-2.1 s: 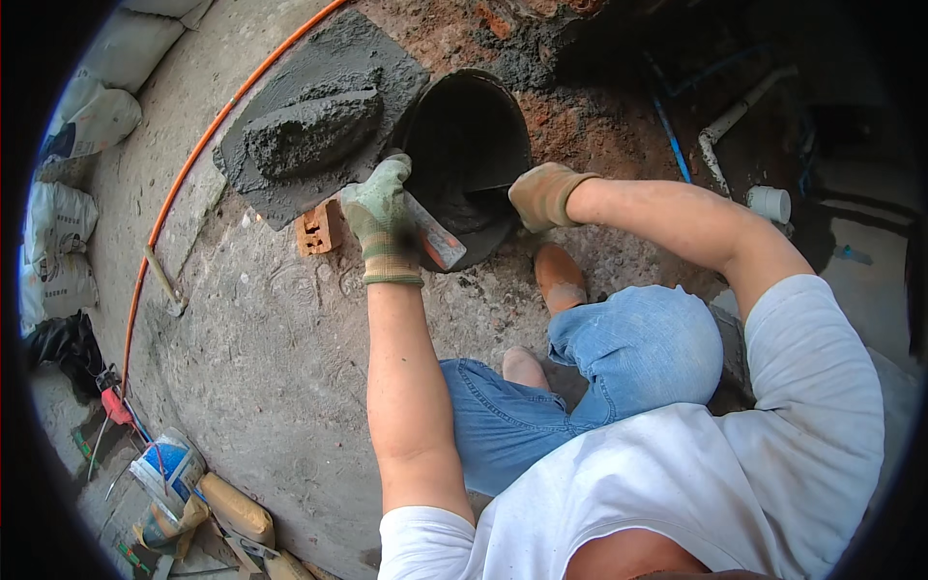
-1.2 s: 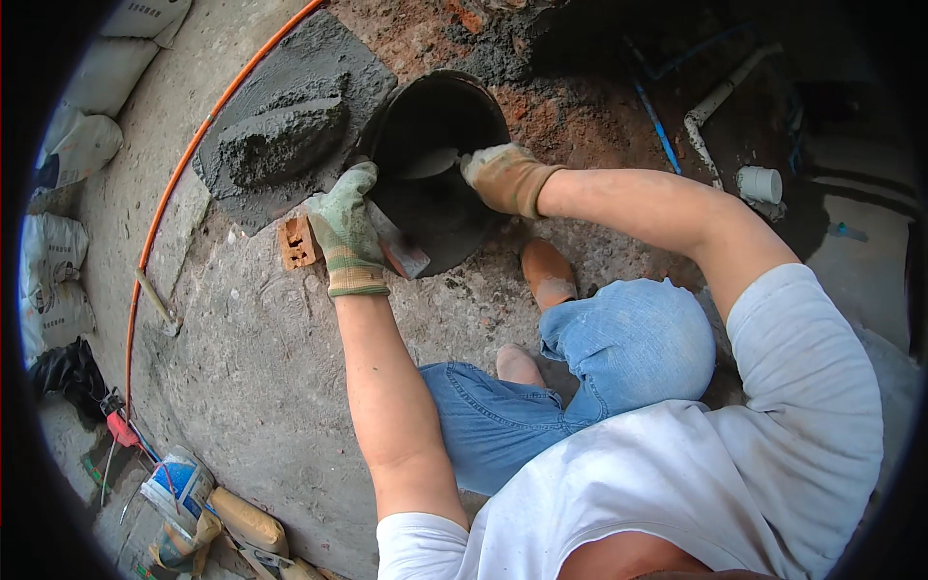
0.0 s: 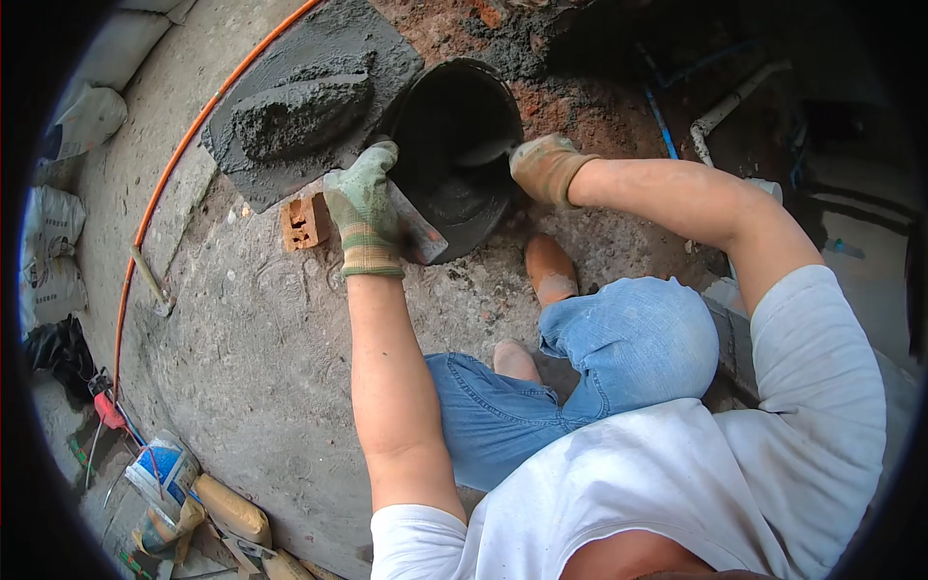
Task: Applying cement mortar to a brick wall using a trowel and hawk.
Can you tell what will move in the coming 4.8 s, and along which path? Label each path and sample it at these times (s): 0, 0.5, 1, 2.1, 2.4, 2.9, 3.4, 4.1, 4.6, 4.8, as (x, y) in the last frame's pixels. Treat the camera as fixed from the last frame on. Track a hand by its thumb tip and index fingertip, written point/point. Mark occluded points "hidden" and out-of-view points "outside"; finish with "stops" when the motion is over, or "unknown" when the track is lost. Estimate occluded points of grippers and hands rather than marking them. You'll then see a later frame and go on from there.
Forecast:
rectangular plastering hawk: (309, 106) (310, 103) (295, 124) (184, 226) (276, 273) hidden hidden hidden hidden hidden
pointed trowel with wooden handle: (486, 152) (469, 133) (474, 163) (405, 169) (387, 88) hidden hidden hidden hidden hidden
black mortar bucket: (450, 159) (451, 158) (444, 162) (331, 121) stops
left hand: (385, 147)/(378, 151) (390, 147)/(385, 150) (378, 157)/(377, 150) (269, 255)/(271, 241) (385, 344)/(397, 357) unknown
right hand: (535, 183)/(530, 175) (520, 130)/(515, 127) (514, 170)/(512, 161) (458, 199)/(480, 192) (542, 178)/(570, 161) unknown

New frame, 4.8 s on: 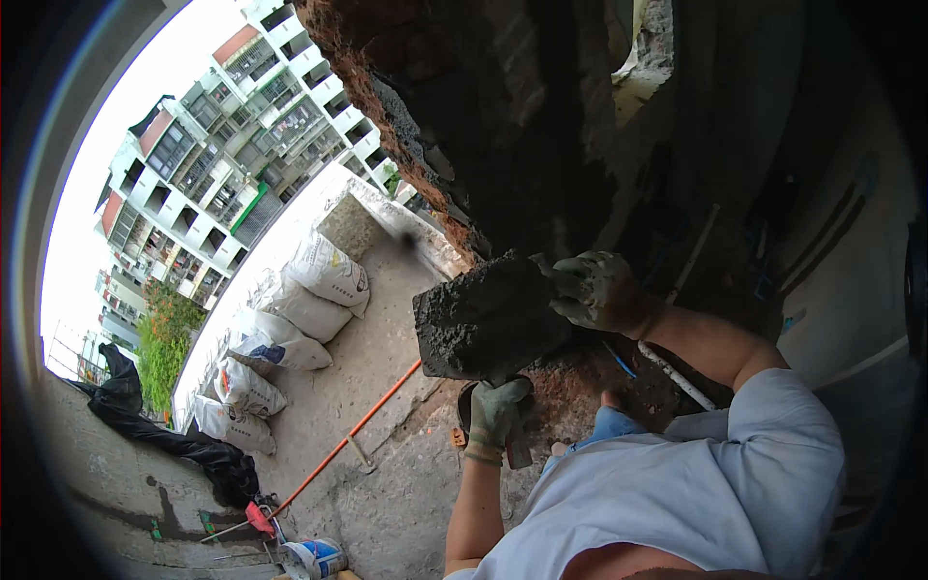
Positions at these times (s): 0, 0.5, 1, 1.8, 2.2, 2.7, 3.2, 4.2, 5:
rectangular plastering hawk: (490, 319) (489, 312) (493, 318) (518, 305) (515, 323) (486, 312) (486, 324) (454, 305) (484, 262)
pointed trowel with wooden handle: (515, 287) (436, 95) (498, 119) (456, 244) (376, 68) (477, 45) (410, 101) (472, 267) (503, 244)
left hand: (525, 383)/(523, 378) (529, 367)/(527, 367) (530, 377)/(529, 371) (546, 369)/(536, 361) (552, 383)/(553, 379) (523, 369)/(522, 364) (522, 382)/(524, 376) (494, 346)/(496, 340) (530, 331)/(531, 321)
right hand: (558, 299)/(544, 274) (477, 110)/(473, 126) (536, 129)/(543, 146) (539, 242)/(532, 214) (454, 137)/(442, 124) (506, 49)/(499, 60) (450, 130)/(469, 148) (532, 303)/(533, 282) (574, 245)/(571, 223)

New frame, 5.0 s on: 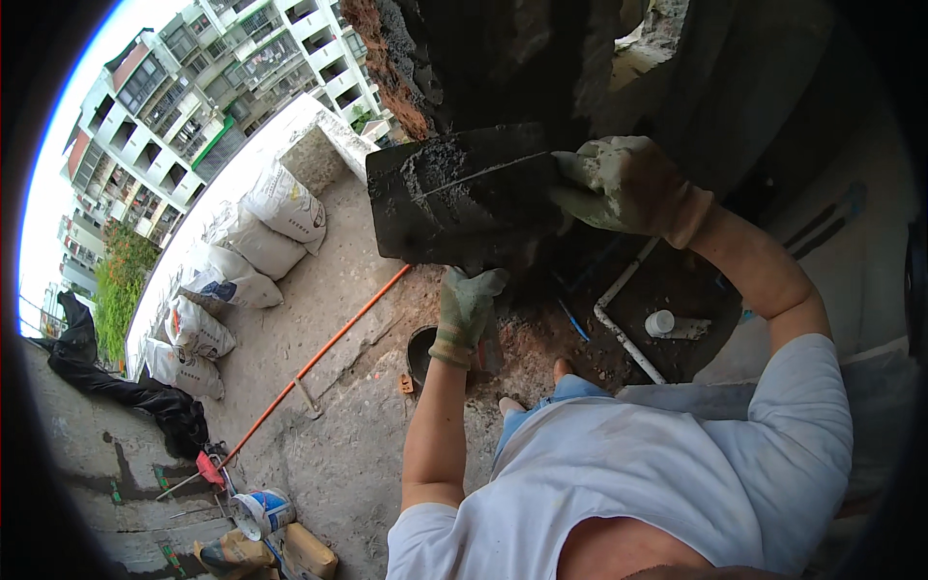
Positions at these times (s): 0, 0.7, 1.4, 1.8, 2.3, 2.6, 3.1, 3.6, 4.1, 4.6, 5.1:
rectangular plastering hawk: (464, 196) (484, 214) (488, 204) (478, 220) (513, 247) (472, 261) (469, 301) (482, 284) (486, 210) (497, 221) (495, 161)
pointed trowel with wooden handle: (493, 174) outside (499, 20) (519, 179) (525, 225) (476, 269) (447, 251) (473, 242) (500, 198) outside outside
left hand: (505, 273)/(506, 263) (525, 283)/(527, 268) (531, 258)/(534, 257) (520, 268)/(524, 271) (554, 303)/(556, 308) (523, 296)/(527, 298) (487, 359)/(485, 362) (487, 349)/(489, 341) (496, 298)/(496, 300) (507, 307)/(515, 294) (523, 240)/(526, 237)
right hand: (568, 185)/(568, 163) outside (542, 41)/(544, 59) (585, 193)/(591, 182) (572, 226)/(572, 208) (527, 286)/(535, 273) (501, 278)/(506, 267) (534, 266)/(539, 248) (559, 231)/(582, 219) (466, 36)/(495, 29) outside

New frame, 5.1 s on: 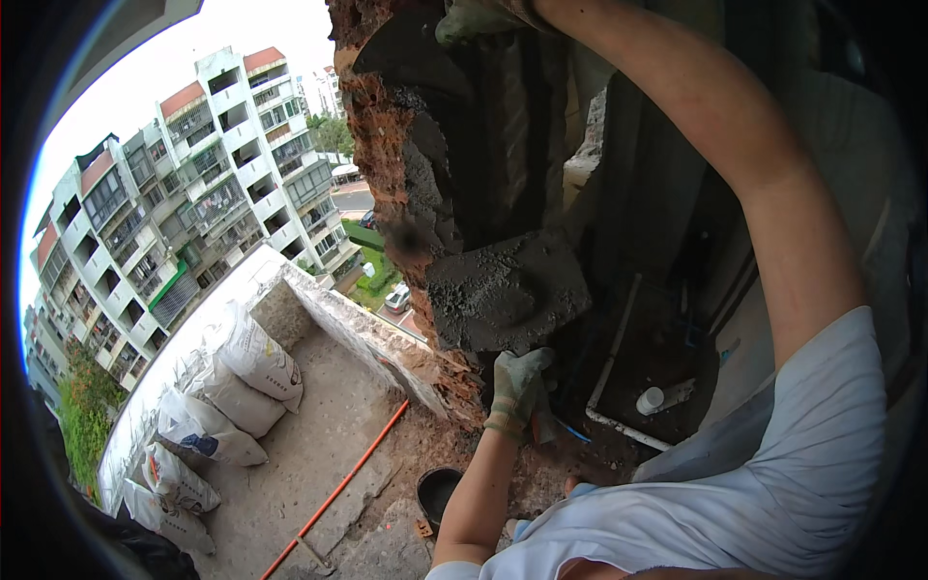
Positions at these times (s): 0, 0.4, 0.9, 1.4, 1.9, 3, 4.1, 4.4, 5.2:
rectangular plastering hawk: (508, 293) (492, 294) (484, 302) (482, 307) (476, 318) (486, 356) (515, 354) (516, 359) (486, 324)
pointed trowel with wooden handle: (403, 52) (402, 17) (446, 36) (454, 41) (494, 103) (481, 323) (470, 264) (475, 32) (432, 28)
left hand: (547, 353)/(547, 351) (532, 347)/(531, 349) (526, 356)/(522, 350) (521, 362)/(519, 358) (518, 367)/(514, 369) (528, 402)/(525, 403) (533, 425)/(529, 419) (545, 426)/(546, 420) (515, 384)/(514, 384)
right hand: (451, 37)/(472, 43) (489, 31)/(504, 26) (500, 20)/(507, 19) (504, 39)/(505, 48) (533, 107)/(525, 111) (538, 346)/(537, 328) (561, 271)/(565, 250) (549, 160)/(530, 142) (467, 59)/(488, 70)

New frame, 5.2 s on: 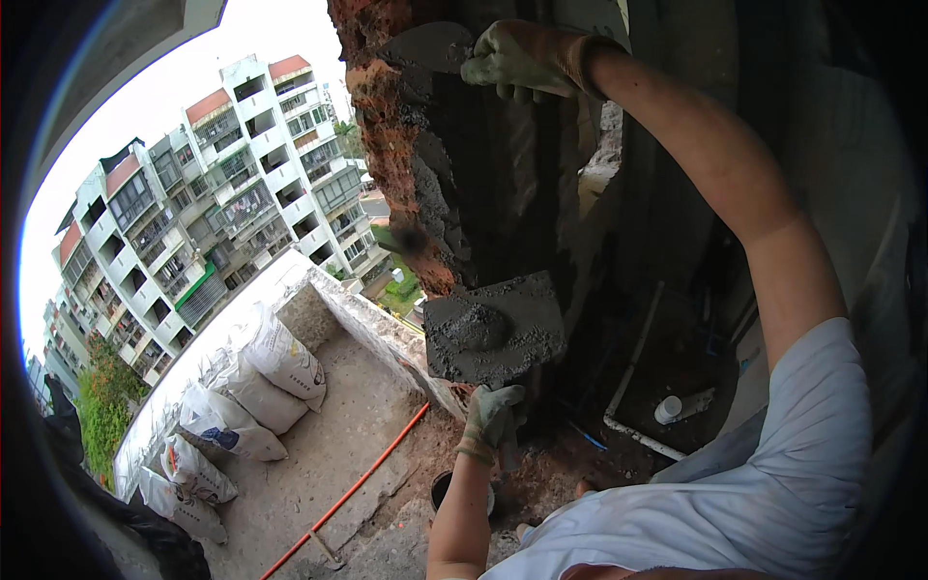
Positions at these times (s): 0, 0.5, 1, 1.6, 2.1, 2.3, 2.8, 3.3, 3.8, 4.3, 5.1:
rectangular plastering hawk: (494, 329) (484, 328) (475, 336) (493, 340) (467, 342) (482, 340) (481, 331) (519, 335) (474, 342) (470, 350) (472, 364)
pointed trowel with wooden handle: (429, 48) outside (449, 59) (509, 82) (495, 315) (483, 335) (503, 314) (462, 83) (472, 38) (506, 207) (514, 356)
left hand: (520, 389)/(521, 388) (511, 387)/(509, 382) (508, 392)/(502, 394) (524, 398)/(523, 390) (508, 394)/(504, 387) (514, 405)/(513, 399) (504, 400)/(504, 397) (543, 402)/(543, 390) (512, 402)/(511, 394) (512, 401)/(514, 398) (496, 428)/(497, 427)
right hand: (464, 77)/(487, 85) (437, 27)/(449, 29) (505, 86)/(511, 91) (551, 92)/(551, 107) (547, 340)/(550, 328) (535, 349)/(537, 332) (558, 327)/(562, 310) (537, 144)/(529, 133) (491, 56)/(480, 53) (555, 236)/(560, 244) (564, 363)/(563, 342)

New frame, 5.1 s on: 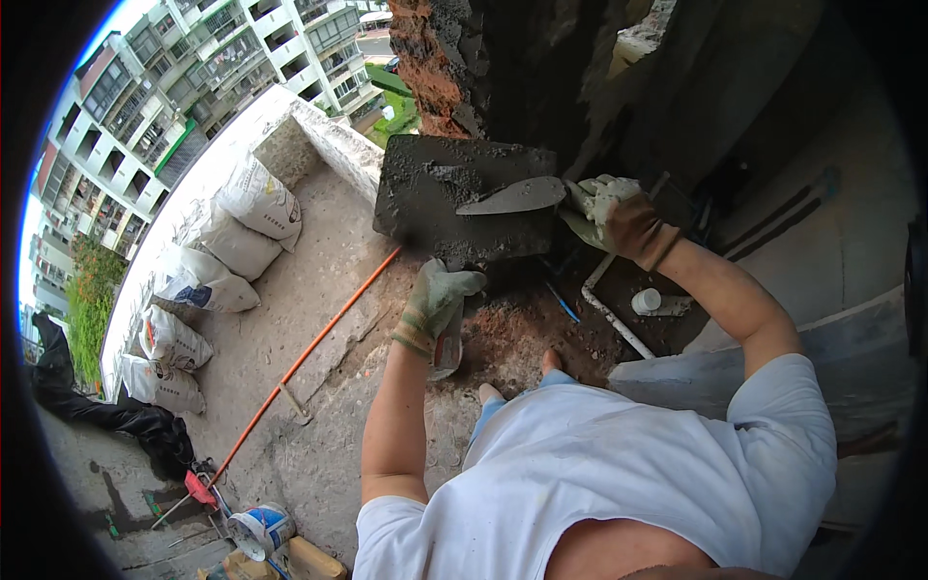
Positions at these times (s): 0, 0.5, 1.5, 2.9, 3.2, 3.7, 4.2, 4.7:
rectangular plastering hawk: (464, 199) (473, 225) (498, 220) (466, 242) (456, 249) (435, 252) (442, 250) (455, 299)
pointed trowel with wooden handle: (515, 197) (477, 267) (523, 178) outside outside outside (525, 7) (506, 266)
left hand: (481, 278)/(482, 278) (509, 280)/(509, 281) (488, 294)/(478, 290) (489, 308)/(489, 307) (481, 314)/(481, 313) (470, 309)/(471, 312) (480, 305)/(482, 305) (487, 350)/(492, 346)
right hand: (571, 217)/(574, 194) (513, 279)/(517, 271) (577, 196)/(583, 173) outside outside outside/(552, 14) (564, 25)/(550, 35) (561, 267)/(553, 277)

